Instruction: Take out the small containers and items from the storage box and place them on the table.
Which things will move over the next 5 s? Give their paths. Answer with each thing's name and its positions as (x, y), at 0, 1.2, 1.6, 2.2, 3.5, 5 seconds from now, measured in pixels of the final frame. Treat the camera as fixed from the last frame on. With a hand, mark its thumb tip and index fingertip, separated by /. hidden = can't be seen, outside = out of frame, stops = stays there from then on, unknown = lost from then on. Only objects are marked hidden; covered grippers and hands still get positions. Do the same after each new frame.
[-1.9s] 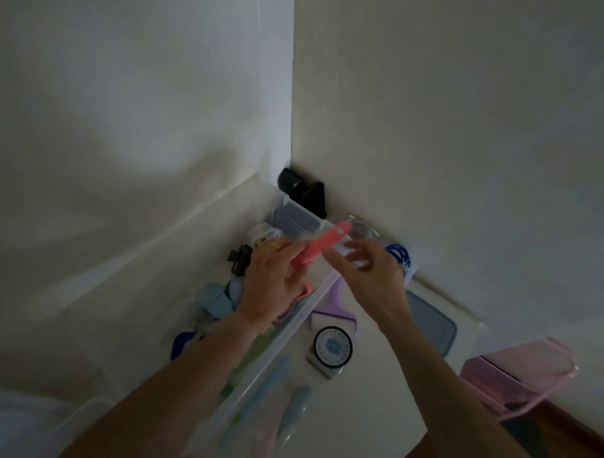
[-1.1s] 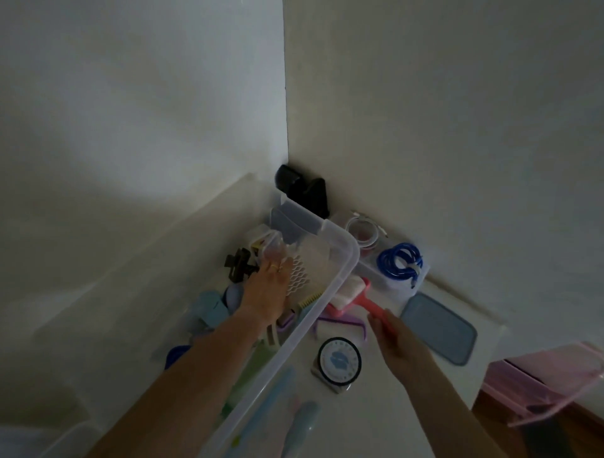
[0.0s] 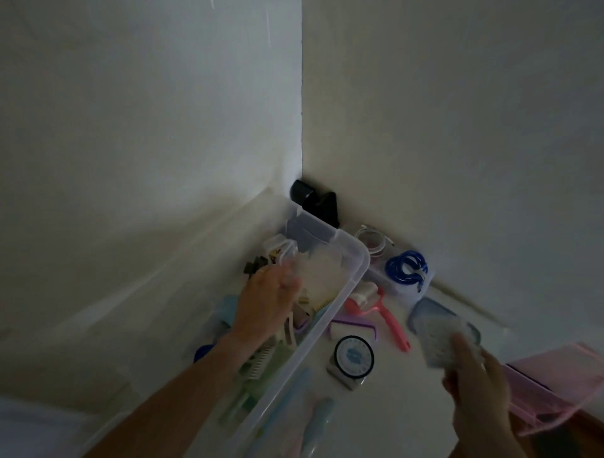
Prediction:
white lattice plastic piece: (444, 340) (398, 364) stops
small clear box of binder clips: (278, 250) (269, 240) (252, 288) (248, 303) (209, 282) (206, 308)
left hand: (301, 274)/(293, 275) (259, 233)/(243, 238) (243, 278)/(250, 274) (258, 336)/(213, 262) (223, 308)/(174, 261) (221, 330)/(163, 279)
right hand: (454, 334)/(448, 344) (335, 268)/(342, 248) (277, 291)/(264, 259) (265, 240)/(260, 259) (284, 282)/(293, 273) (213, 273)/(200, 267)

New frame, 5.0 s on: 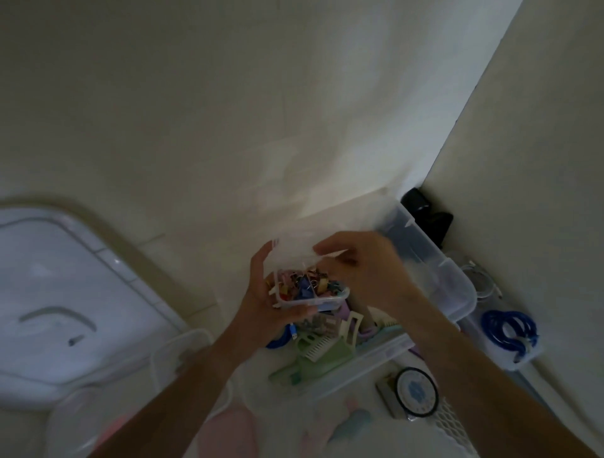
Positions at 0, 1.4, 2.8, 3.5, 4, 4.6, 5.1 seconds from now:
small clear box of binder clips: (309, 286) (325, 289) outside stops
purple lint roller with brown roll: (357, 316) (357, 316) (357, 316) (357, 316) (358, 313) (375, 291) (564, 390)
left hand: (310, 309)/(277, 243) (319, 331)/(307, 280) outside (433, 422)/(436, 433) (308, 318)/(318, 306) (322, 310)/(322, 289) (525, 357)/(542, 328)
right hand: (325, 257)/(315, 248) (347, 338)/(356, 283) outside (455, 381)/(462, 367) (351, 304)/(357, 307) (364, 271)/(376, 285) outside/(590, 392)

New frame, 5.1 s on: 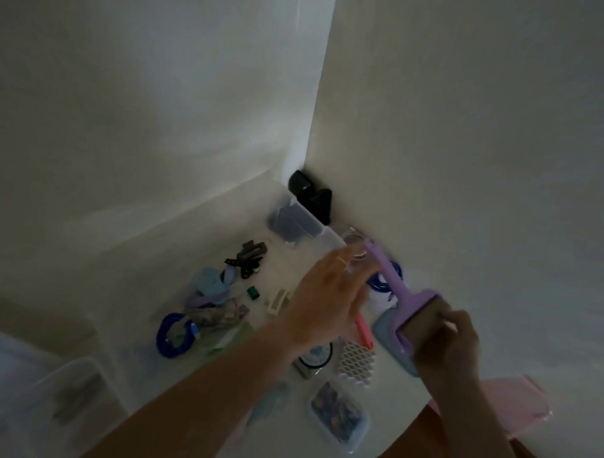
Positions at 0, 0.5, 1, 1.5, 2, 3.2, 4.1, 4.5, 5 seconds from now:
purple lint roller with brown roll: (412, 310) (345, 295) hidden hidden hidden hidden (340, 297) stops
bunch of black hair claw clips: (247, 258) (247, 258) (247, 258) (246, 256) (244, 263) (249, 265) (276, 234) (307, 259) outside
small green bottle with black cap: (253, 293) (253, 293) (253, 293) (244, 289) (237, 242) hidden hidden hidden hidden
periwinkle blue hairbrush: (228, 276) (228, 276) (228, 276) (228, 276) (228, 276) (228, 276) (225, 258) (223, 244) outside
left hand: (371, 289)/(379, 264) (313, 266)/(315, 262) (230, 268)/(232, 249) (247, 291)/(255, 282) (243, 252)/(236, 240) (216, 275)/(196, 280) (236, 268)/(242, 253) (228, 256)/(223, 245) outside
right hand: (436, 309)/(421, 304) (361, 305)/(361, 305) (267, 261)/(257, 238) (252, 268)/(250, 253) (250, 251)/(247, 253) (252, 280)/(255, 251) (265, 245)/(273, 225) (291, 251)/(306, 255) (274, 445)/outside

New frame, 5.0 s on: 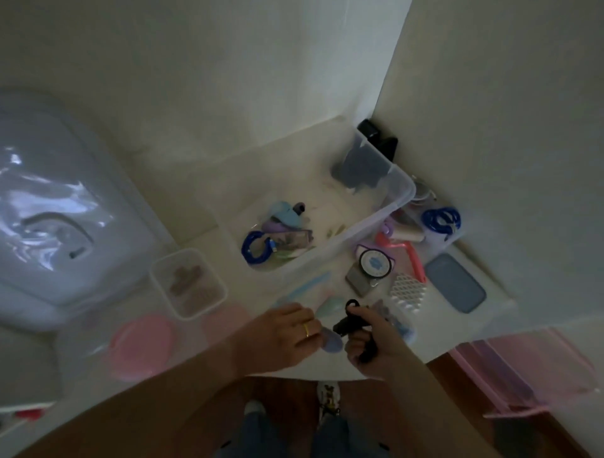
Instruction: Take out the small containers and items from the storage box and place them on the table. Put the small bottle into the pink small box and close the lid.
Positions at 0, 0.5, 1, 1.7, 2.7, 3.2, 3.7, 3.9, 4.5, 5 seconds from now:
bunch of black hair claw clips: (355, 329) (344, 343) (344, 315) hidden (345, 314) stops
small green bottle with black cap: hidden hidden hidden (294, 296) (212, 327) (235, 348) (254, 349) (243, 299) (121, 125) (184, 62)
small white bottle with black cap: hidden hidden hidden hidden (219, 334) (252, 348) (278, 341) hidden hidden hidden
periwinkle blue hairbrush: (328, 340) (316, 313) (319, 307) (302, 326) stops
small pink square zip box: (226, 323) (226, 323) (226, 323) (226, 323) (226, 323) (233, 328) (216, 336) (172, 284) (99, 105) (105, 101)
left hand: (318, 332)/(319, 333) (304, 322)/(310, 316) (309, 328)/(321, 297) (297, 303)/(292, 282) (213, 369)/(192, 326) (228, 360)/(198, 320) (219, 378)/(172, 335) (165, 340)/(110, 278) outside/(74, 74) outside/(87, 62)
right hand: (345, 315)/(355, 326) (334, 324)/(344, 340) (340, 322)/(346, 329) (298, 296)/(290, 282) (220, 332)/(217, 324) (248, 343)/(240, 334) (268, 330)/(259, 328) (254, 270)/(241, 281) (49, 132)/(144, 83) (133, 48)/(144, 29)

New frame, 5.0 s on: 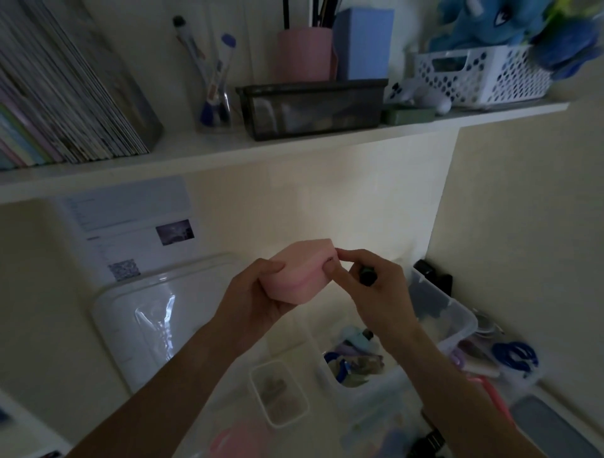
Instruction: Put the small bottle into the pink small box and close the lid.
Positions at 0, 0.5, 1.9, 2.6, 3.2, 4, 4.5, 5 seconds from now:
small green bottle with black cap: (366, 275) (373, 270) (380, 263) (353, 289) (330, 311) (318, 314) (321, 330) hidden
small white bottle with black cap: hidden hidden hidden hidden (353, 312) (346, 300) (323, 307) (300, 335)
small pink square zip box: (299, 271) (303, 267) (291, 282) (307, 310) (302, 314) stops
left hand: (285, 263)/(298, 257) (279, 262)/(303, 261) (280, 273)/(297, 260) (327, 359)/(274, 274) (326, 357)/(272, 279) (323, 355)/(271, 280) (329, 360)/(279, 283) (321, 362)/(273, 291)
right hand: (333, 261)/(333, 252) (346, 252)/(347, 253) (343, 261)/(341, 264) (328, 235)/(336, 263) (321, 331)/(315, 313) (314, 322)/(317, 301) (329, 316)/(312, 309) (306, 340)/(283, 335)

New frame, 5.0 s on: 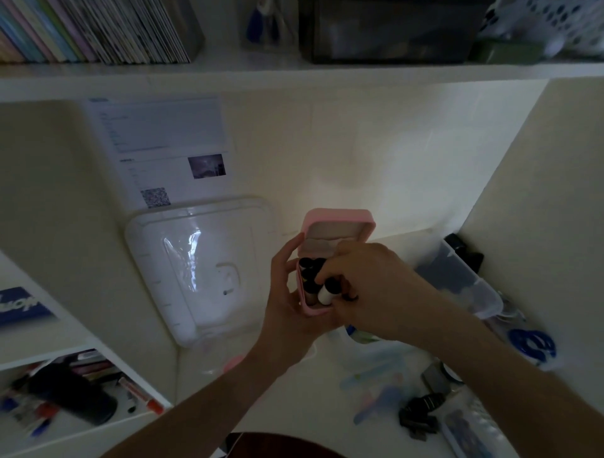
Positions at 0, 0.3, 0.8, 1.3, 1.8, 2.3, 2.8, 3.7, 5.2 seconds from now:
small pink square zip box: (330, 269) (327, 274) (317, 353) (309, 395) (313, 394) (313, 394) (313, 394) (313, 394) hidden
coiled blue cable: (351, 330) (351, 330) (351, 330) (351, 330) (351, 330) (349, 309) (416, 301) (538, 323) (538, 323)
left hand: (344, 319)/(305, 242) (345, 323)/(305, 246) (330, 394)/(296, 347) (314, 415)/(293, 395) (314, 365)/(298, 386) (346, 305)/(341, 302) (411, 294)/(413, 285) (379, 297)/(374, 279) (543, 365)/(566, 337)
right hand: (335, 297)/(311, 288) (339, 295)/(322, 287) (336, 343)/(338, 334) (321, 405)/(328, 385) (348, 375)/(351, 366) (343, 327)/(343, 326) (428, 307)/(428, 300) (482, 282)/(486, 277) outside

